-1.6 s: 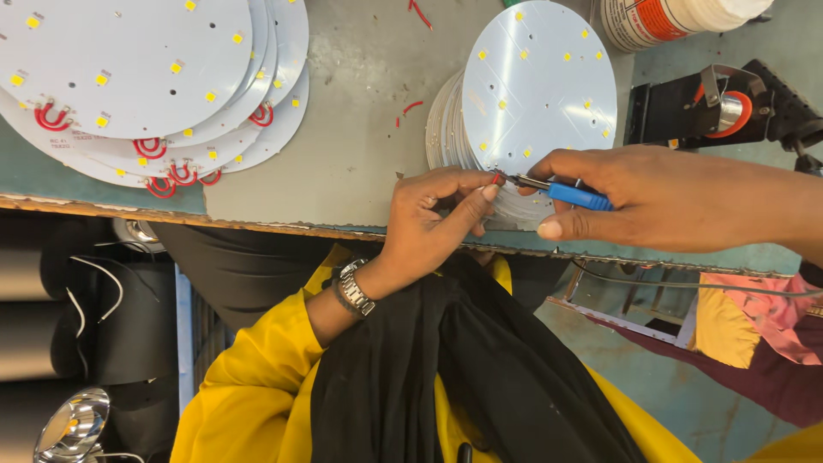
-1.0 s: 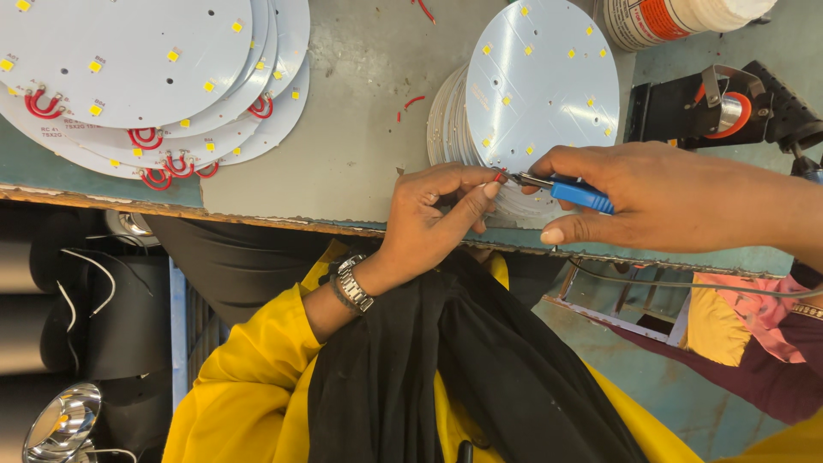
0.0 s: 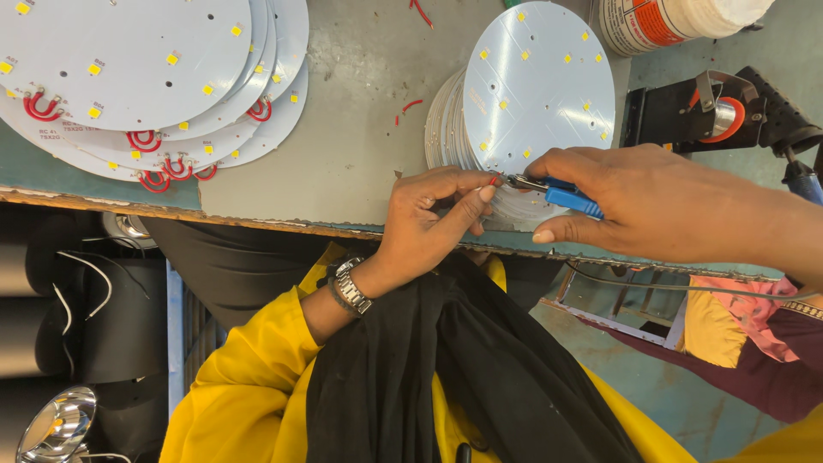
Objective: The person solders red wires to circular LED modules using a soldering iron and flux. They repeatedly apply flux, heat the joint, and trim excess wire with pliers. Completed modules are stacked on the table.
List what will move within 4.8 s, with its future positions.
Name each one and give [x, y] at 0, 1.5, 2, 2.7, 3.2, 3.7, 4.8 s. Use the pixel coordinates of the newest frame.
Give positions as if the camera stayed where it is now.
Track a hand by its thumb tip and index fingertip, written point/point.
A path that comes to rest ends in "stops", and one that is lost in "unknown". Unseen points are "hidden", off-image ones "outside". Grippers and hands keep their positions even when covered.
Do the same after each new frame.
blue-handled wire cutters: [556, 193] [382, 8] stops
green-handled wire stripper: hidden hidden [694, 58] [580, 226] [567, 216] [565, 219] [553, 184]
short red wire: [495, 181] [493, 188] [470, 182] [495, 185] [495, 185] [491, 185] [472, 167]
left hand: [486, 193]/[497, 182] [483, 199]/[494, 189] [460, 194]/[469, 182] [488, 199]/[494, 192] [490, 198]/[494, 193] [487, 196]/[490, 195] [470, 182]/[472, 183]

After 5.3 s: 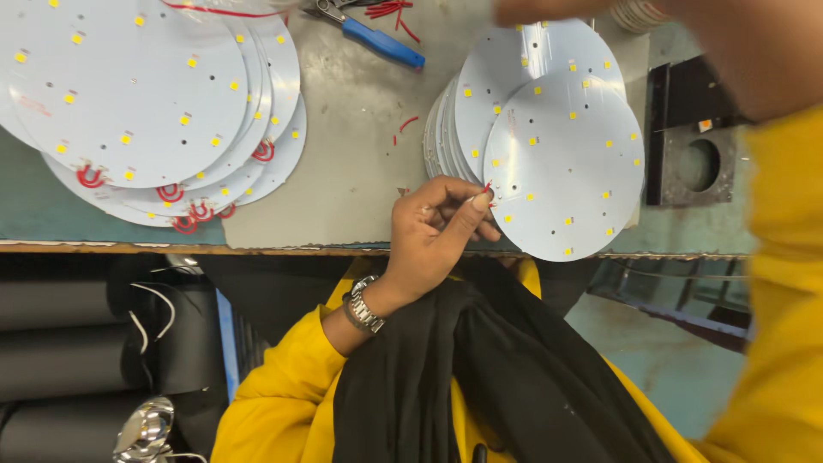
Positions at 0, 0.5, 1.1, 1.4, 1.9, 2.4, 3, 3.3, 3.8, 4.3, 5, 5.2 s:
green-handled wire stripper: [510, 111] [447, 19] stops
short red wire: [489, 192] [483, 195] [421, 199] [417, 206] [460, 208] [456, 200] [476, 200] [497, 195] stops
small blue flux cup: [623, 177] [623, 177] [623, 177] [623, 177] [593, 153] [557, 150] [573, 168] [542, 182] [528, 200] stops
left hand: [479, 205]/[485, 201] [470, 209]/[476, 201] [414, 202]/[419, 202] [411, 211]/[414, 208] [448, 210]/[455, 207] [447, 204]/[453, 201] [463, 204]/[472, 203] [482, 200]/[487, 203] [486, 200]/[483, 206] [484, 198]/[483, 204] [490, 200]/[484, 207] [492, 202]/[485, 209]

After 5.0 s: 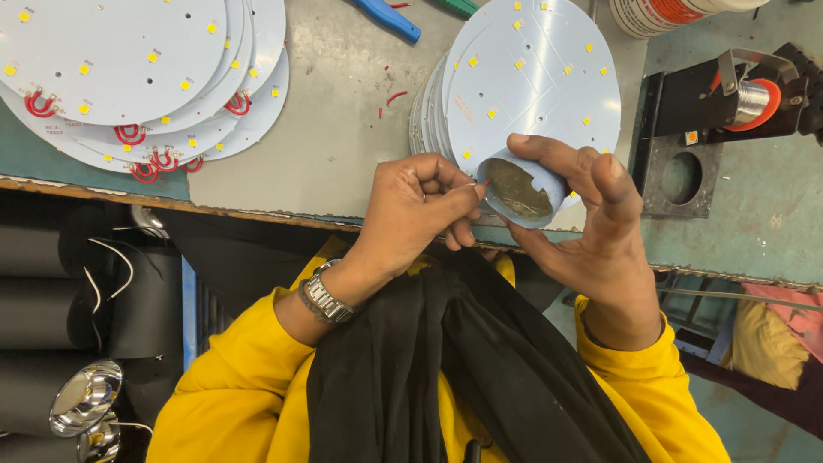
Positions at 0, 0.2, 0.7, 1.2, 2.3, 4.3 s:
short red wire: [486, 184] [487, 186] [485, 188] [471, 198] [453, 213] [442, 212]
round white LED module: [535, 91] [535, 91] [535, 91] [535, 91] [531, 120] [533, 116]
small blue flux cup: [519, 188] [518, 187] [598, 154] [619, 161] stops
left hand: [478, 190]/[471, 196] [479, 192]/[472, 198] [475, 201]/[475, 198] [464, 208]/[461, 201] [440, 208]/[435, 209] [427, 200]/[427, 206]
right hand: [501, 213]/[599, 153] [497, 215]/[597, 155] [563, 193]/[731, 145] [585, 180]/[694, 148] [513, 198]/[542, 165] [750, 284]/[745, 283]

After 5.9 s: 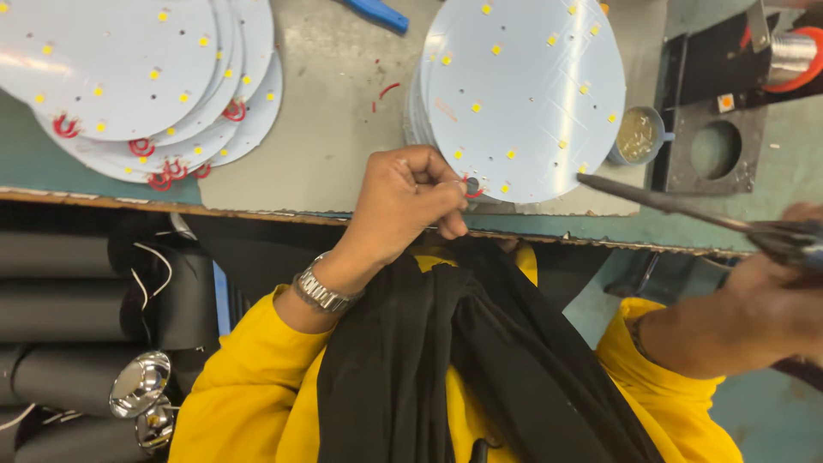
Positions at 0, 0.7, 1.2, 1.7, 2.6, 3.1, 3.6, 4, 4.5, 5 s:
short red wire: [475, 194] [486, 192] [486, 191] [483, 191] [488, 198] [447, 173] [443, 176] [440, 170] [442, 165] [440, 161]
blue-handled soldering iron: hidden [671, 200] [662, 197] [676, 196] [688, 146] [627, 82] [628, 88] [629, 95] [701, 167] [610, 151]
left hand: [459, 187]/[456, 191] [474, 181]/[467, 188] [475, 181]/[466, 188] [473, 179]/[463, 188] [464, 190]/[475, 199] [427, 168]/[438, 171] [427, 168]/[431, 172] [423, 158]/[429, 164] [424, 153]/[431, 160] [424, 148]/[431, 155]

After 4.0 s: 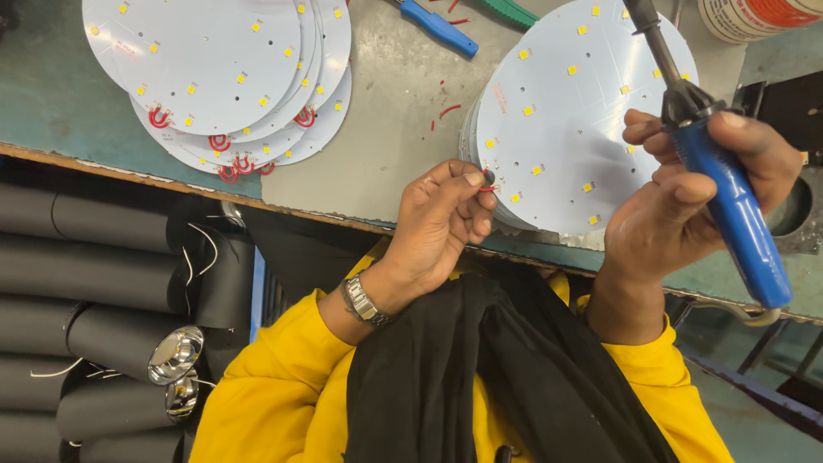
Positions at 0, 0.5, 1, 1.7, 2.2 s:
blue-handled soldering iron: [700, 139] [769, 219] [673, 194] [676, 194] [664, 193]
right hand: [689, 198]/[731, 125] outside/[813, 188] [702, 173]/[709, 176] [694, 176]/[704, 179] [678, 175]/[696, 179]

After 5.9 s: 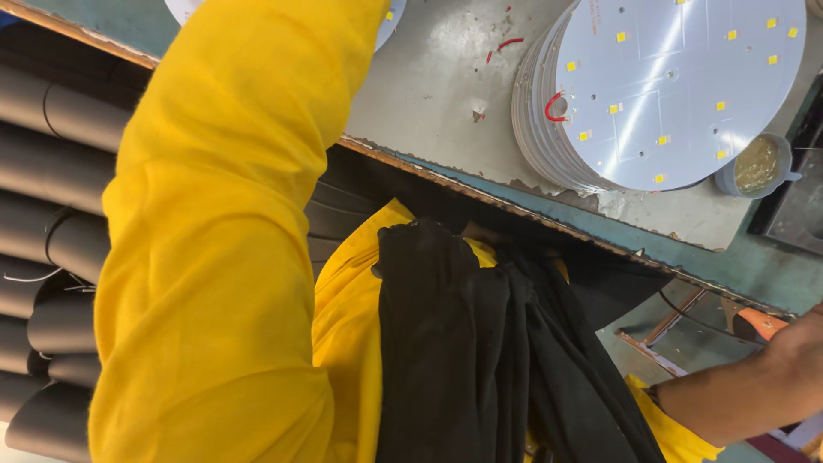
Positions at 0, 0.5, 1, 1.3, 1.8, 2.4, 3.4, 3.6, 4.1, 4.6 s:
green-handled wire stripper: outside outside outside outside outside outside [534, 260] [528, 264] [528, 271] [532, 287]
short red wire: hidden hidden outside [481, 140] [451, 139] [469, 124] [513, 222] [507, 224] [508, 231] [527, 256]

